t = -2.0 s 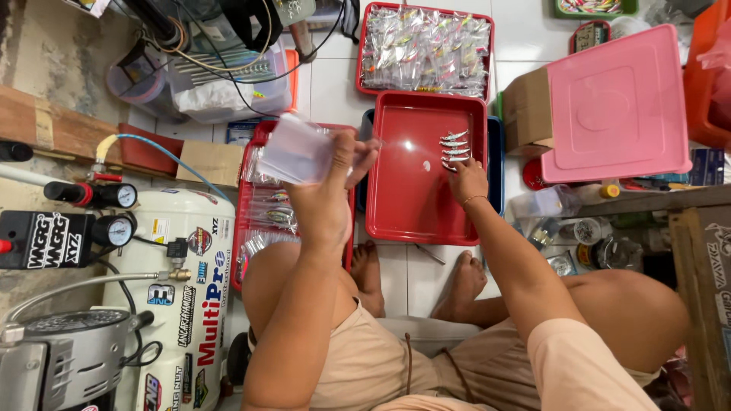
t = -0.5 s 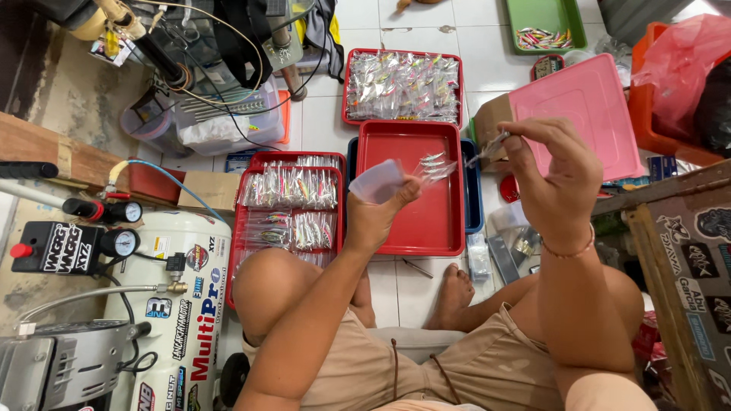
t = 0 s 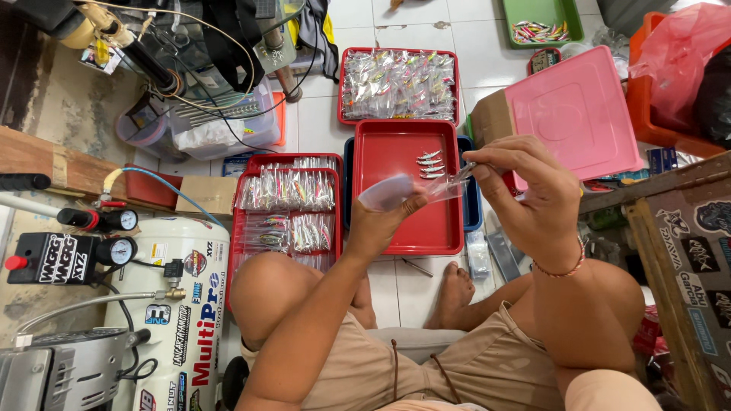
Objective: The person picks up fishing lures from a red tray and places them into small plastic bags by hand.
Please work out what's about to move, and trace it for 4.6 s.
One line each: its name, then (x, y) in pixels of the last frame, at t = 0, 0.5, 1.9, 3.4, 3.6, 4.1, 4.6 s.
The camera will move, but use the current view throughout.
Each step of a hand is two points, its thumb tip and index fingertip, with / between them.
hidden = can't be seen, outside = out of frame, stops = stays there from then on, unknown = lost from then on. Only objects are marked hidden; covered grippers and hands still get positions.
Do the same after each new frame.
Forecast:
stack of clear plastic bags: (386, 192) (382, 194) (364, 180) (230, 154) (264, 145) (296, 143) (349, 174)
small silver fishing lure: (461, 175) (444, 182) (429, 193) hidden hidden hidden hidden
small silver fishing lure: (432, 175) (432, 175) (432, 175) (432, 175) (425, 176) (434, 164) (449, 144)
left hand: (424, 198)/(420, 190) (422, 199)/(420, 189) (414, 189)/(411, 185) (259, 153)/(278, 143) (291, 149)/(314, 145) (323, 150)/(341, 146) (376, 172)/(383, 169)
right hand: (478, 164)/(472, 156) (459, 174)/(454, 169) (446, 179)/(432, 159) (398, 188)/(396, 182) (425, 184)/(423, 176) (424, 188)/(427, 188) (470, 125)/(464, 120)

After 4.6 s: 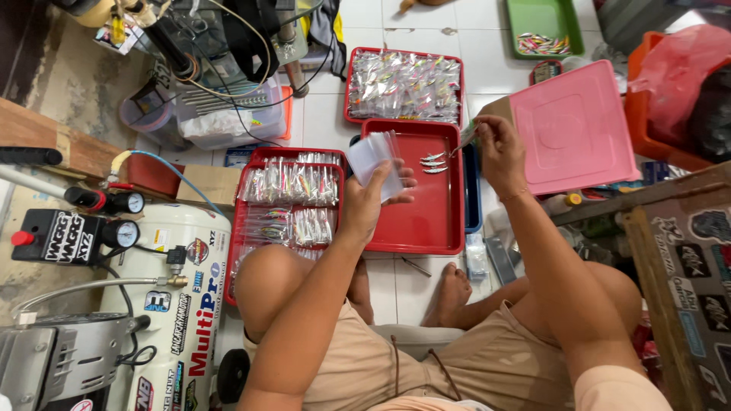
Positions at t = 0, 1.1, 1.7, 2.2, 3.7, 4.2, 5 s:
stack of clear plastic bags: (375, 163) (385, 229) (391, 229) stops
small silver fishing lure: (463, 143) (524, 146) (521, 153) (479, 184) (431, 205) (374, 179) hidden
small clear plastic bag: hidden hidden (420, 180) (445, 195) (433, 204) (383, 187) hidden
left hand: (394, 165)/(400, 163) (379, 228)/(372, 225) (418, 183)/(412, 181) (440, 203)/(434, 197) (450, 220)/(442, 205) (396, 187)/(392, 176) (316, 224)/(302, 210)
right hand: (482, 127)/(477, 121) (549, 131)/(540, 126) (539, 132)/(530, 129) (489, 168)/(481, 164) (457, 198)/(441, 185) (458, 166)/(454, 158) (438, 194)/(434, 187)

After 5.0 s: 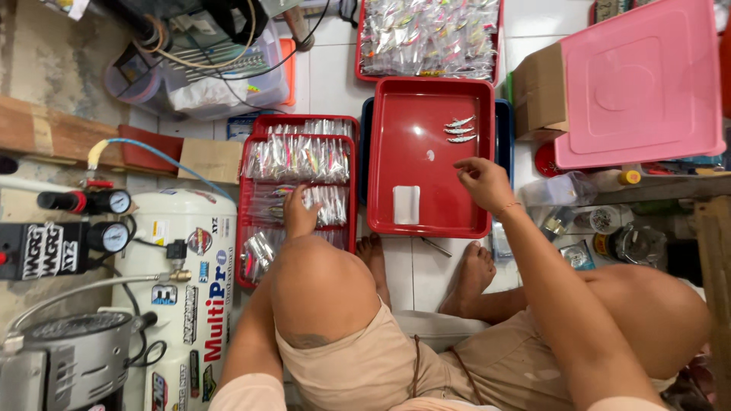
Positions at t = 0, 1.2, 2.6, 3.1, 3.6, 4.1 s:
small clear plastic bag: hidden hidden (408, 146) (400, 128) (424, 137) (421, 132)
left hand: (322, 205)/(308, 190) (410, 159)/(404, 143) (404, 156)/(403, 162) (396, 147)/(404, 148) (408, 146)/(413, 147) (419, 147)/(413, 143)
right hand: (461, 175)/(455, 166) (412, 187)/(410, 182) (418, 135)/(413, 124) (420, 218)/(428, 208) (453, 142)/(450, 141) (448, 156)/(449, 154)

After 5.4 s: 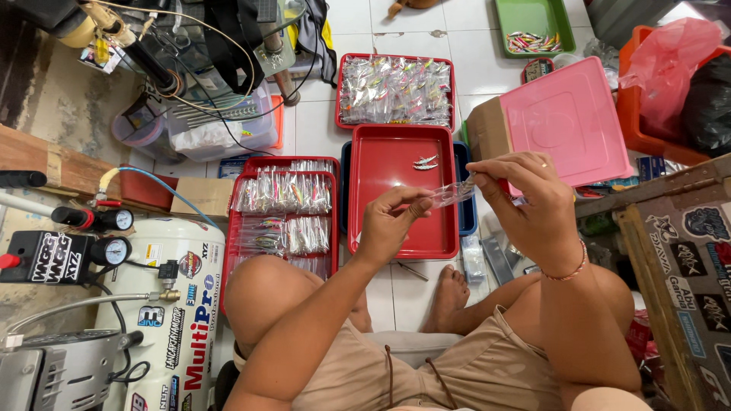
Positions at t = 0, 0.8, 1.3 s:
small silver fishing lure: (459, 188) (430, 203) (425, 205)
small clear plastic bag: (449, 194) (432, 200) (429, 207)
left hand: (430, 196)/(429, 190) (412, 188)/(422, 190) (442, 220)/(439, 201)
right hand: (476, 173)/(475, 172) (452, 201)/(446, 184) (454, 195)/(431, 184)

